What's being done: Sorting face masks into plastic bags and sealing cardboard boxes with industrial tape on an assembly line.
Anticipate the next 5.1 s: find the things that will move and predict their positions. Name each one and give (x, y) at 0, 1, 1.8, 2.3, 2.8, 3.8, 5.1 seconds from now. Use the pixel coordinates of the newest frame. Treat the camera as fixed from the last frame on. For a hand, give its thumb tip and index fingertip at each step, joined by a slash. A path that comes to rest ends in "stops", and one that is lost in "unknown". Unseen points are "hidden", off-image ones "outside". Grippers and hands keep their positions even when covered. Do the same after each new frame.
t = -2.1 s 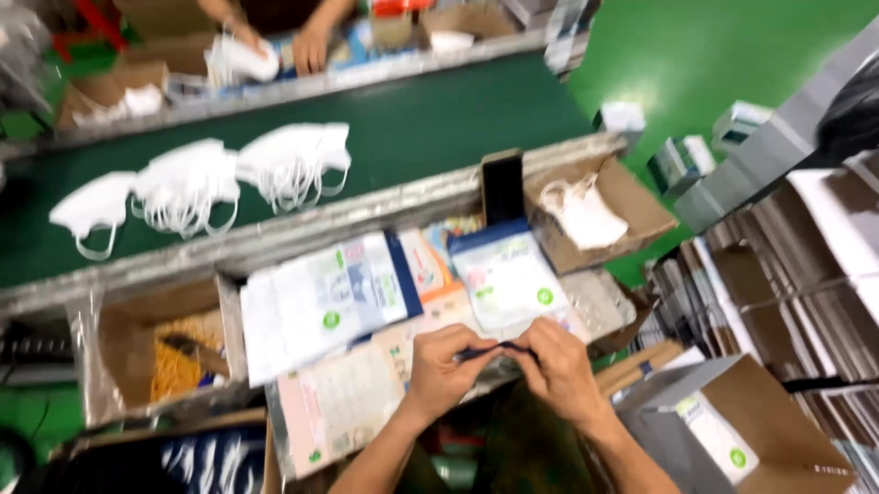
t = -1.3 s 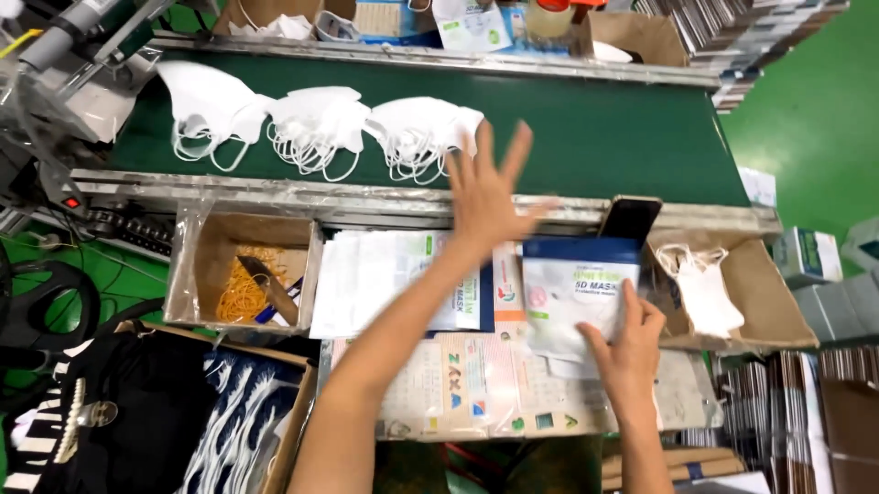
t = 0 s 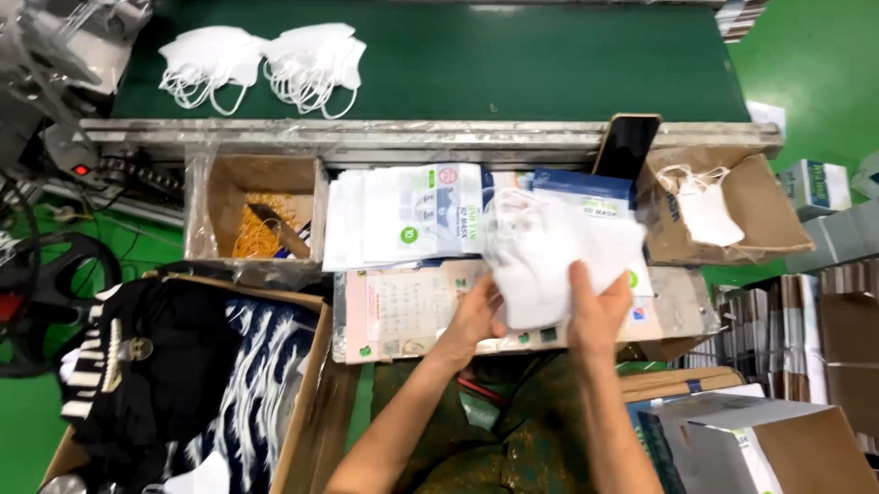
white mask pouch with blue top: (433, 210) (433, 210) (417, 195) (448, 203) (517, 291) (558, 303) (590, 211)
stack of white face masks: (549, 261) (514, 337) (571, 250) (551, 231) (521, 253) hidden hidden
stack of white face masks: (213, 62) (213, 62) (213, 62) (213, 62) (213, 62) (213, 62) (355, 39)
left hand: (510, 326)/(503, 268) (506, 351)/(525, 319) (470, 193)/(459, 189) (492, 219)/(492, 214) (533, 252)/(519, 196) (561, 298)/(559, 287) (366, 64)/(361, 57)
right hand: (574, 264)/(592, 244) (500, 321)/(500, 277) (547, 265)/(561, 257) (534, 259)/(538, 240) (544, 267)/(546, 240) (579, 310)/(587, 290) (606, 236)/(595, 210)

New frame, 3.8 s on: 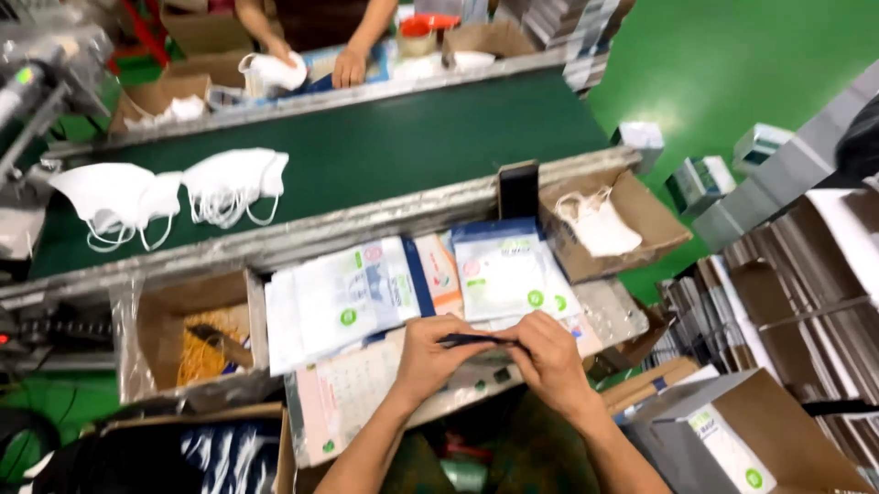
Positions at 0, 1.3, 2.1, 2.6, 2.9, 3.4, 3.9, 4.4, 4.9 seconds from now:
white mask pouch with blue top: (481, 354) (492, 262) (487, 281) stops
white mask pouch with blue top: (368, 291) (368, 291) (368, 291) (368, 291) (368, 291) (368, 291) (334, 314) (357, 339) (408, 338)
stack of white face masks: (233, 182) (232, 172) (515, 357) (372, 374) (397, 423) (433, 441) (475, 358) (424, 337) (359, 445)
left hand: (487, 348)/(482, 338) (261, 190)/(255, 185) (381, 384)/(377, 357) (421, 399)/(413, 378) (431, 421)/(405, 379) (450, 427)/(473, 377) (396, 291)/(385, 281) (411, 321)/(410, 319) (441, 342)/(426, 304)
right hand: (502, 353)/(502, 334) (515, 279)/(497, 259) (497, 307)/(500, 287) (440, 370)/(472, 313) (440, 415)/(428, 369) (441, 396)/(438, 332) (486, 344)/(507, 308) (449, 321)/(453, 307) (469, 351)/(458, 337)

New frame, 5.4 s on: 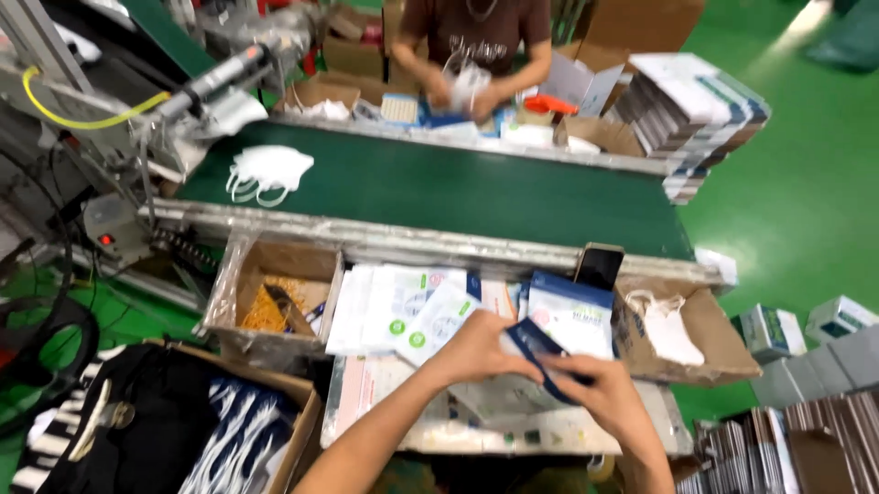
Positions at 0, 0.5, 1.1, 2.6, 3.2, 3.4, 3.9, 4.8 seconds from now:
white mask pouch with blue top: (519, 373) (521, 389) (527, 372) (562, 327) stops
stack of white face masks: (269, 172) (269, 172) (269, 172) (269, 172) (269, 172) (269, 172) (342, 153) (552, 324)
left hand: (537, 382)/(529, 347) (536, 378)/(528, 369) (530, 355)/(531, 353) (433, 241)/(428, 210) (406, 218)/(401, 189) (400, 214)/(396, 173) (358, 184)/(351, 169) (429, 342)/(437, 319)
right hand: (553, 385)/(550, 368) (552, 388)/(559, 383) (561, 381)/(568, 371) (579, 334)/(570, 317) (600, 375)/(606, 361) (611, 387)/(615, 373) unknown

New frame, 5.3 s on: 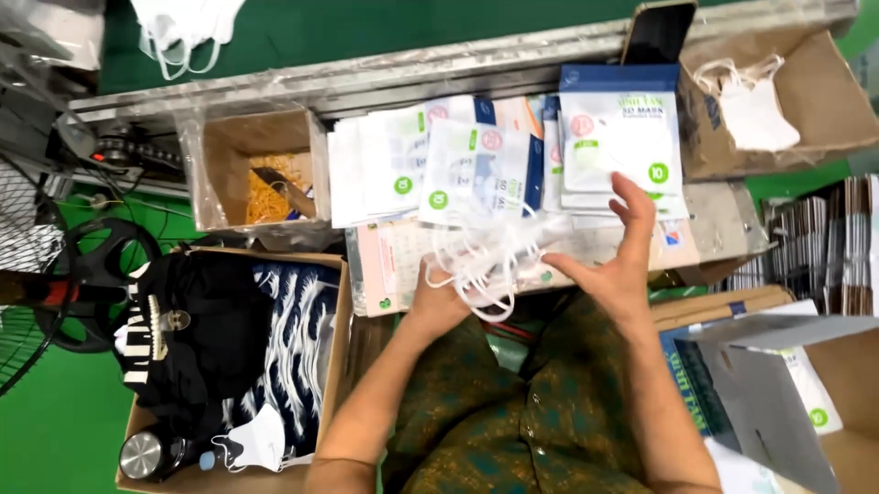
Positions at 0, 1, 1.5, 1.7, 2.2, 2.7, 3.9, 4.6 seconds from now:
white mask pouch with blue top: (481, 172) (481, 172) (456, 234) (453, 230) (505, 221) (550, 272) (595, 277) (624, 142)
stack of white face masks: (492, 257) (595, 248) (658, 275) (586, 274) (584, 244) (585, 239) hidden hidden
left hand: (500, 275)/(497, 241) (546, 183)/(553, 161) (506, 237)/(500, 225) (508, 244)/(495, 228) (516, 235)/(513, 232) (551, 257)/(565, 194) (603, 259)/(602, 245) (615, 120)/(565, 101)
right hand: (544, 253)/(602, 187) (576, 263)/(582, 238) (608, 295)/(646, 258) (555, 298)/(577, 259) (548, 256)/(566, 233) (564, 274)/(563, 257) (613, 260)/(629, 256) (638, 134)/(678, 116)

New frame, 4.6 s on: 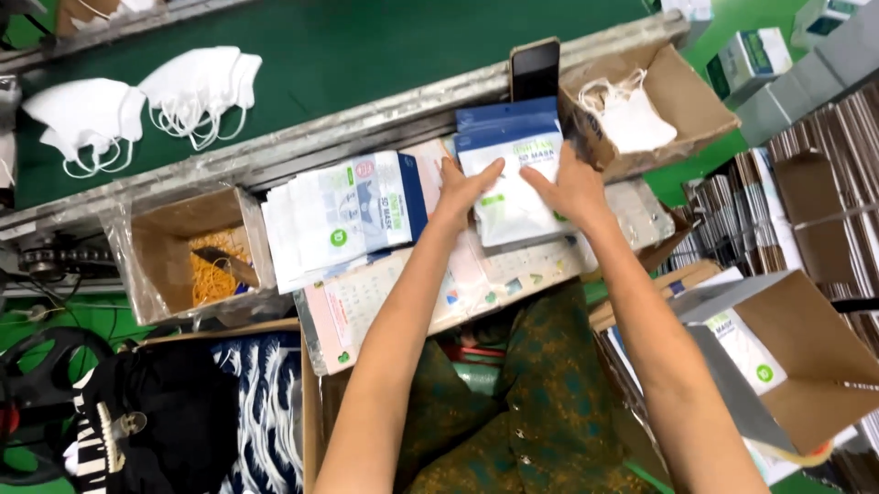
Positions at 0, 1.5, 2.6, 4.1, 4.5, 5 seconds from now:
white mask pouch with blue top: hidden (539, 238) (790, 353) hidden hidden hidden
white mask pouch with blue top: hidden (627, 319) (740, 356) hidden hidden hidden
white mask pouch with blue top: hidden (600, 299) (687, 354) hidden hidden hidden
white mask pouch with blue top: (515, 185) (579, 302) (728, 400) hidden hidden hidden
stack of white face masks: (199, 91) (199, 91) hidden (300, 65) (506, 259) (534, 256)
left hand: (501, 168)/(458, 158) (568, 346)/(550, 252) (685, 397)/(697, 331) (320, 89)/(310, 77) (481, 253)/(471, 212) (510, 303)/(498, 250)
right hand: (523, 177)/(555, 152) (634, 287)/(582, 265) (726, 416)/(795, 366) (630, 257)/(640, 235) (548, 237)/(540, 187) (553, 247)/(573, 218)

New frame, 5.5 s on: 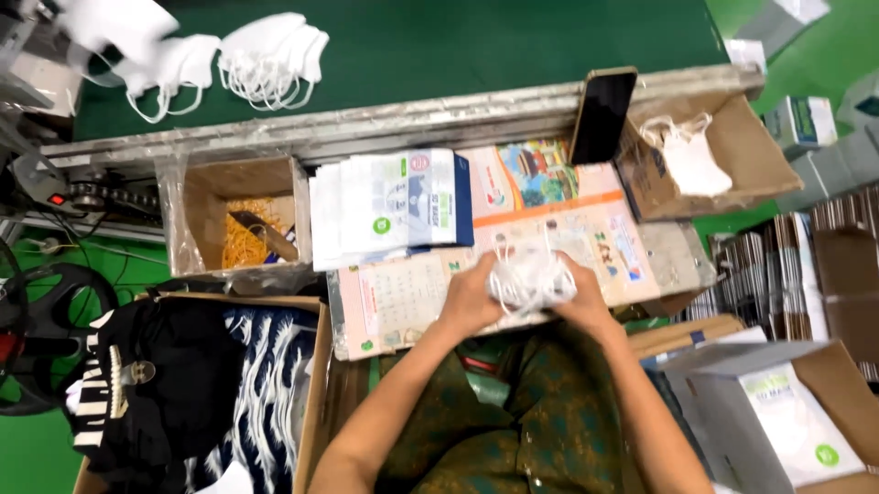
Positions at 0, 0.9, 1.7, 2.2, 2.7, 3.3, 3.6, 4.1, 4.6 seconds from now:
white mask pouch with blue top: (412, 200) (452, 219) (512, 257) (539, 286) (548, 281) (546, 217) stops
stack of white face masks: (530, 279) (584, 242) (543, 255) hidden hidden hidden hidden hidden hidden
stack of white face masks: (172, 69) (172, 69) (172, 69) (172, 69) (172, 69) (172, 69) (172, 69) (321, 26) (616, 322)
left hand: (523, 299)/(509, 250) (494, 236)/(483, 229) (556, 260)/(542, 206) (559, 280)/(553, 245) (578, 266)/(572, 258) (469, 167)/(439, 121) (358, 89)/(292, 19) (350, 77)/(349, 66) (465, 263)/(470, 232)
right hand: (535, 292)/(539, 252) (559, 265)/(572, 247) (561, 271)/(554, 256) (581, 285)/(571, 272) (590, 265)/(597, 264) (563, 238)/(586, 202) (558, 236)/(569, 207) (546, 230)/(559, 202) (584, 264)/(584, 226)

